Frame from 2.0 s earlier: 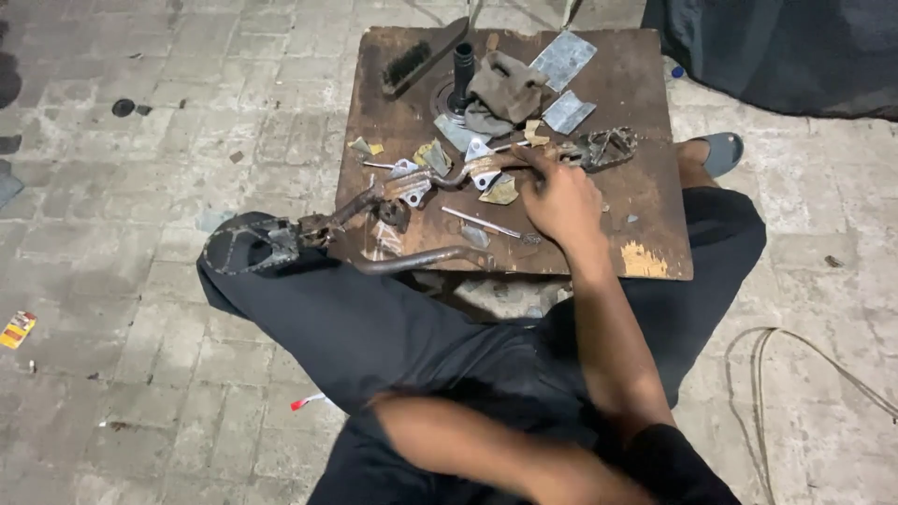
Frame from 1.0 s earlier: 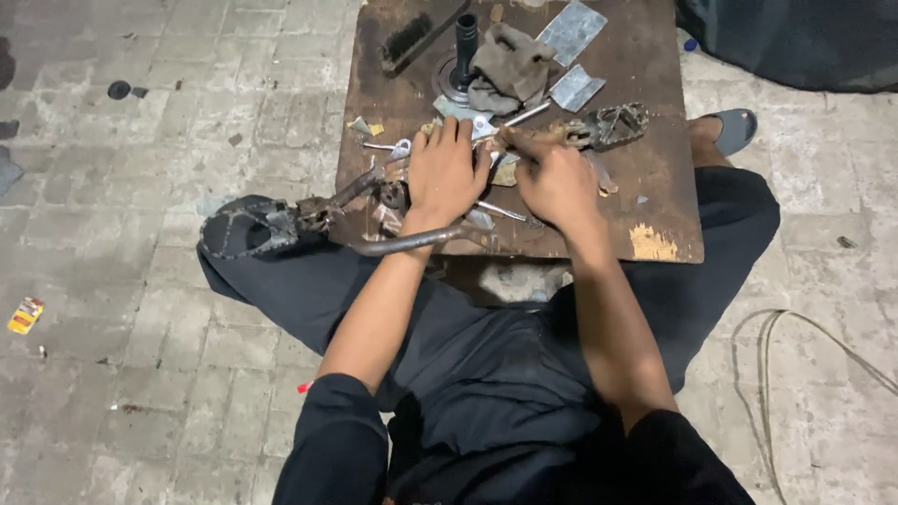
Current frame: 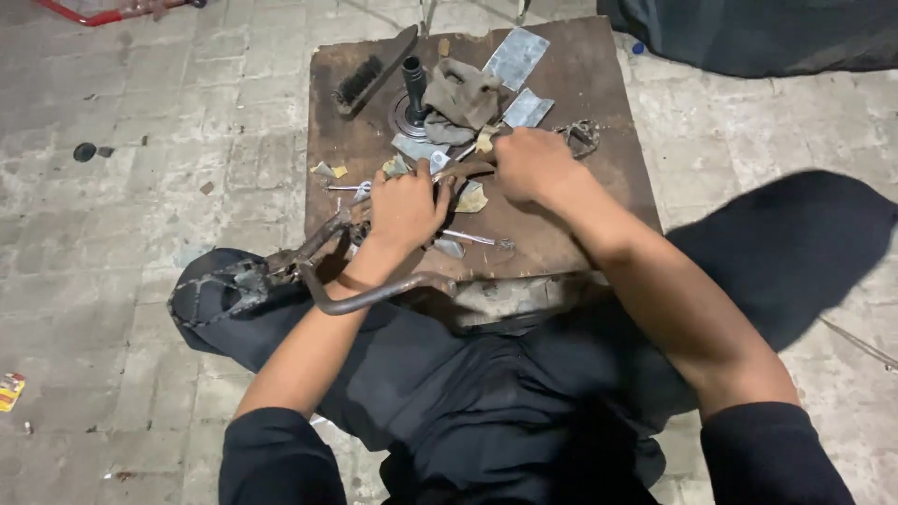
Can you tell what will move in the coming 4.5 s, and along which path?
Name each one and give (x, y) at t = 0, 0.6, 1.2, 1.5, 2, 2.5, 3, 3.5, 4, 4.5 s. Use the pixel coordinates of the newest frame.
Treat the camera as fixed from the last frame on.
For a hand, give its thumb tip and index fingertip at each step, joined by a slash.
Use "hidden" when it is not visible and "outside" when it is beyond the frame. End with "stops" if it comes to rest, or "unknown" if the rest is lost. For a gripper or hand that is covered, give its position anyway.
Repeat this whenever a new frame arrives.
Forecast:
right hand: (512, 170)/(517, 170) (494, 181)/(498, 180) (491, 194)/(491, 176) (495, 189)/(483, 164) (480, 198)/(479, 162) (474, 207)/(477, 162) (456, 208)/(470, 160) (475, 198)/(473, 154) (477, 185)/(474, 148) (491, 184)/(471, 154)

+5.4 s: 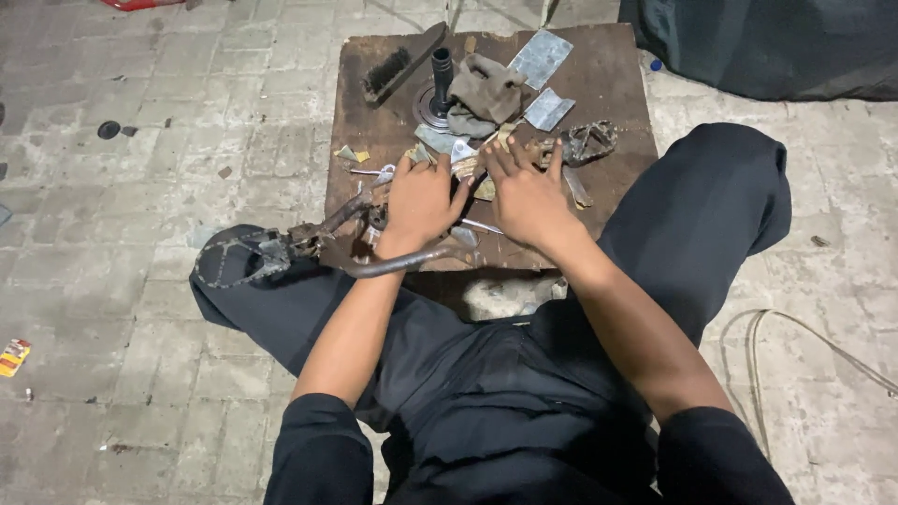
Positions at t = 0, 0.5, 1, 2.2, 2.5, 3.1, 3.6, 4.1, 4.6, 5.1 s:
right hand: (507, 192)/(490, 153) (506, 195)/(491, 156) (506, 193)/(489, 157) (493, 186)/(474, 133) (493, 190)/(472, 143) (490, 188)/(479, 143) (485, 190)/(481, 152) (483, 187)/(484, 166) (484, 170)/(479, 157) (484, 170)/(485, 162)

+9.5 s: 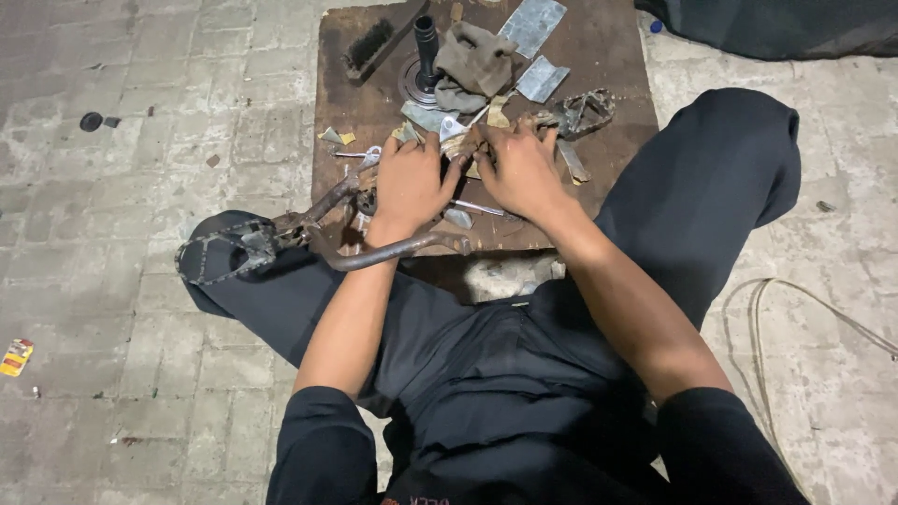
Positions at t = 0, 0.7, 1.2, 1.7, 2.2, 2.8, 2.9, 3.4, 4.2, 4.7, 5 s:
right hand: (481, 160)/(485, 144) (471, 154)/(467, 131) (477, 156)/(480, 138) (483, 159)/(487, 131) (486, 161)/(490, 128) (484, 165)/(478, 135) (484, 166)/(478, 135) (475, 159)/(472, 135) (481, 161)/(485, 128) (489, 156)/(502, 138) (495, 158)/(506, 134)

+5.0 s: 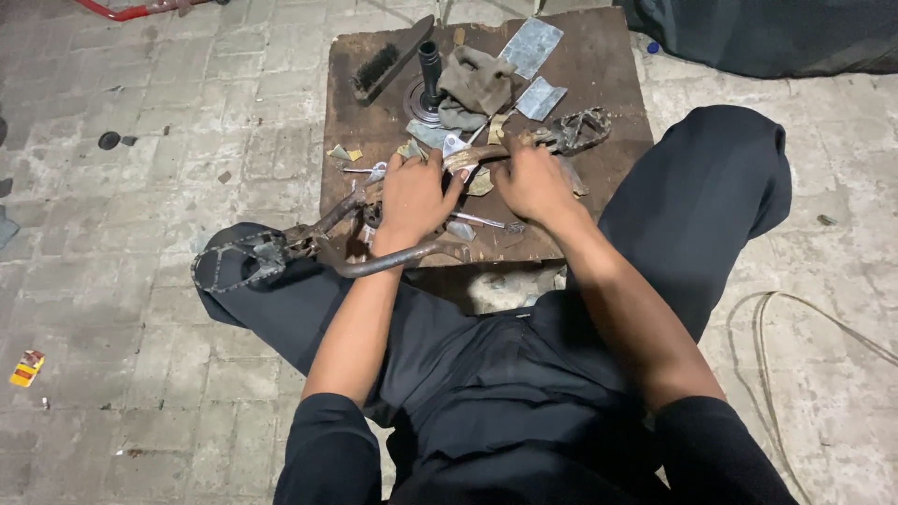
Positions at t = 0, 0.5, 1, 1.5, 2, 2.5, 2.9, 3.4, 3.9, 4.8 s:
right hand: (497, 172)/(508, 148) (497, 186)/(497, 155) (500, 187)/(493, 152) (503, 186)/(499, 156) (509, 186)/(496, 146) (499, 185)/(480, 151) (497, 187)/(480, 151) (495, 190)/(483, 153) stops

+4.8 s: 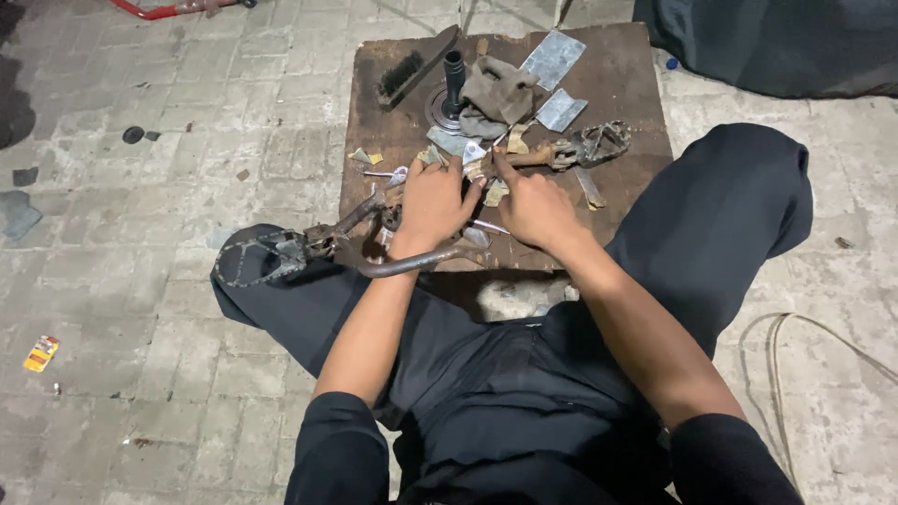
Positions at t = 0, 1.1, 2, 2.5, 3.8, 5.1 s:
right hand: (508, 202)/(497, 159) (507, 200)/(499, 155) (503, 202)/(500, 160) (512, 190)/(501, 162) (527, 187)/(516, 168) (513, 195)/(506, 169)

